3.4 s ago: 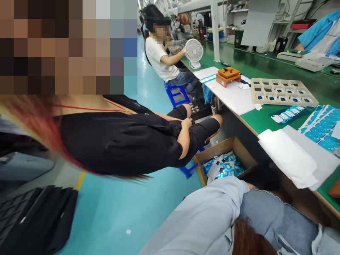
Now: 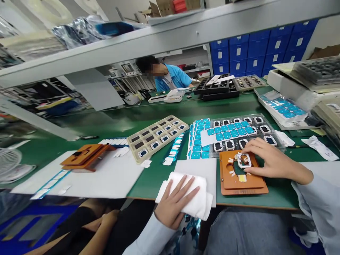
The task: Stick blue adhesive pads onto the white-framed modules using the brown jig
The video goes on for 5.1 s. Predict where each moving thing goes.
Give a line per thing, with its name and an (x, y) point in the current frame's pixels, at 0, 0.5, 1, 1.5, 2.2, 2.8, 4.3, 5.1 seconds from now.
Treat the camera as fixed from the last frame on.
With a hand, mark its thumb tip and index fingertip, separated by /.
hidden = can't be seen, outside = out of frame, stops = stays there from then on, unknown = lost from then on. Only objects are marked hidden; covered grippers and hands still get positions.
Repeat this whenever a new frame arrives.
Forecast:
white module frame: (244, 161) (246, 160) (246, 155) (241, 161) (239, 164) (247, 163) (237, 144) (232, 150)
blue adhesive pad: (239, 168) (239, 168) (239, 168) (239, 168) (239, 168) (246, 163) (237, 145) (233, 151)
folded white cloth: (186, 195) (194, 179) stops
left hand: (181, 206)/(199, 187) (200, 202)/(204, 176) (233, 148)/(234, 150) (239, 170)/(238, 155) (241, 178)/(235, 158) (246, 184)/(245, 154) (236, 152)/(233, 136) (230, 157)/(231, 140)
right hand: (244, 169)/(241, 157) (251, 166)/(244, 159) (248, 161)/(243, 154) (246, 167)/(242, 160) (244, 172)/(242, 167) (248, 175)/(248, 154) unknown

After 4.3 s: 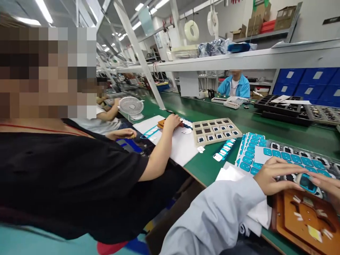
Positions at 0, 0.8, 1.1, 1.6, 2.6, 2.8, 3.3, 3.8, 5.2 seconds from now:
white module frame: (308, 183) (311, 188) (308, 182) (305, 182) (309, 181) (307, 180) (308, 181) (323, 166) hidden
sheet of blue adhesive pads: (290, 159) (290, 159) (290, 159) (290, 159) (290, 159) (290, 159) (290, 159) (285, 158) (293, 170)
blue adhesive pad: (308, 183) (311, 189) (308, 182) (305, 182) (309, 181) (307, 180) (307, 181) (323, 166) hidden
left hand: (305, 190)/(304, 171) (304, 193)/(317, 176) (297, 181)/(303, 168) (299, 184)/(299, 170) (305, 188)/(302, 176) (305, 188)/(300, 177) (302, 187)/(305, 175) (267, 163)/(267, 155) (264, 148)/(266, 145)

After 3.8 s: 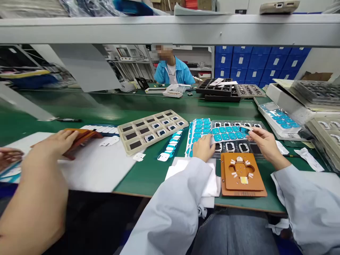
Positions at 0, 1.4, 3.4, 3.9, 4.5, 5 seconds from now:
white module frame: (245, 130) hidden hidden (256, 146) stops
sheet of blue adhesive pads: (226, 133) (226, 142) hidden (202, 138) stops
left hand: (213, 143)/(213, 136) (200, 132)/(203, 128) unknown
right hand: (249, 132)/(248, 129) (223, 129)/(222, 113) (245, 152)/(242, 152) (243, 163)/(237, 160) (239, 166)/(236, 165) (265, 132)/(264, 130)

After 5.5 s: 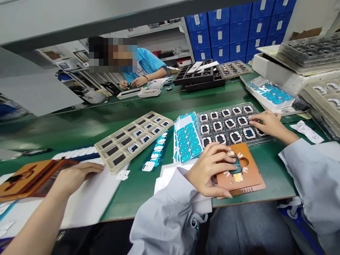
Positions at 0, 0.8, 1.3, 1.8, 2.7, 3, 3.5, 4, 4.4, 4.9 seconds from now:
white module frame: (260, 130) (244, 147) (242, 148) (233, 163) (234, 163) (234, 164) (240, 162) (255, 111) (242, 149) (235, 154)
sheet of blue adhesive pads: (188, 140) (188, 140) (188, 140) (188, 140) (188, 140) (188, 140) (188, 140) (187, 134) stops
blue adhesive pad: (235, 166) (235, 165) (235, 165) (233, 165) (233, 165) (233, 165) (238, 164) (254, 111) (241, 149) (234, 154)
left hand: (235, 199)/(239, 170) (233, 194)/(236, 171) (234, 186)/(236, 171) (234, 171)/(225, 157) (237, 177)/(229, 155) (236, 175)/(230, 155) (235, 188)/(237, 148) (196, 139)/(183, 132) (199, 135)/(199, 130) (200, 139)/(194, 132)
right hand: (250, 122)/(249, 122) (247, 151)/(246, 147) (250, 150)/(246, 145) (238, 172)/(235, 162) (239, 172)/(235, 161) (239, 173)/(236, 162) (240, 174)/(244, 157) (253, 118)/(253, 106) (249, 165)/(234, 138) (243, 170)/(233, 143)

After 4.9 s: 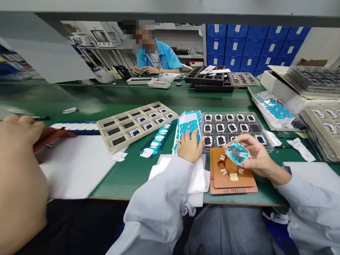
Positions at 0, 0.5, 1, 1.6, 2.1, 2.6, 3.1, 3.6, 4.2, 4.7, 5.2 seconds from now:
white module frame: (237, 153) (230, 157) (238, 147) (260, 140) stops
sheet of blue adhesive pads: (189, 127) (189, 129) (189, 129) (191, 129) (192, 128) (194, 127) (194, 126) (195, 127) (194, 127) (194, 129) (197, 126)
blue adhesive pad: (236, 153) (229, 157) (237, 147) hidden hidden hidden hidden hidden hidden hidden hidden
left hand: (202, 137)/(197, 130) (217, 151)/(220, 152) (213, 145)/(213, 143) (203, 140)/(193, 129) (202, 140)/(196, 131) (201, 139)/(197, 131) (203, 140)/(200, 131) (204, 141)/(199, 137) (205, 142)/(196, 135) (204, 149)/(193, 141) (208, 141)/(203, 141)
right hand: (242, 167)/(236, 143) (229, 172)/(227, 149) (239, 153)/(236, 136) (258, 129)/(253, 127) (256, 130)/(251, 129) (256, 130)/(252, 130) (256, 130)/(252, 130) (256, 130)/(252, 130) (256, 130)/(252, 129) (254, 130)/(249, 130) (252, 131)/(247, 131)

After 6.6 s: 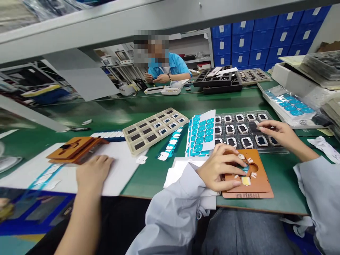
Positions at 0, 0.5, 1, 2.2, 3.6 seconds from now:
white module frame: (255, 127) (255, 142) (255, 158) (253, 158) (255, 146)
blue adhesive pad: (244, 169) (244, 171) (243, 173) (245, 170) (255, 147)
left hand: (242, 187)/(246, 177) (245, 191)/(251, 177) (244, 187)/(247, 171) (242, 190)/(246, 174) (215, 137)/(213, 135)

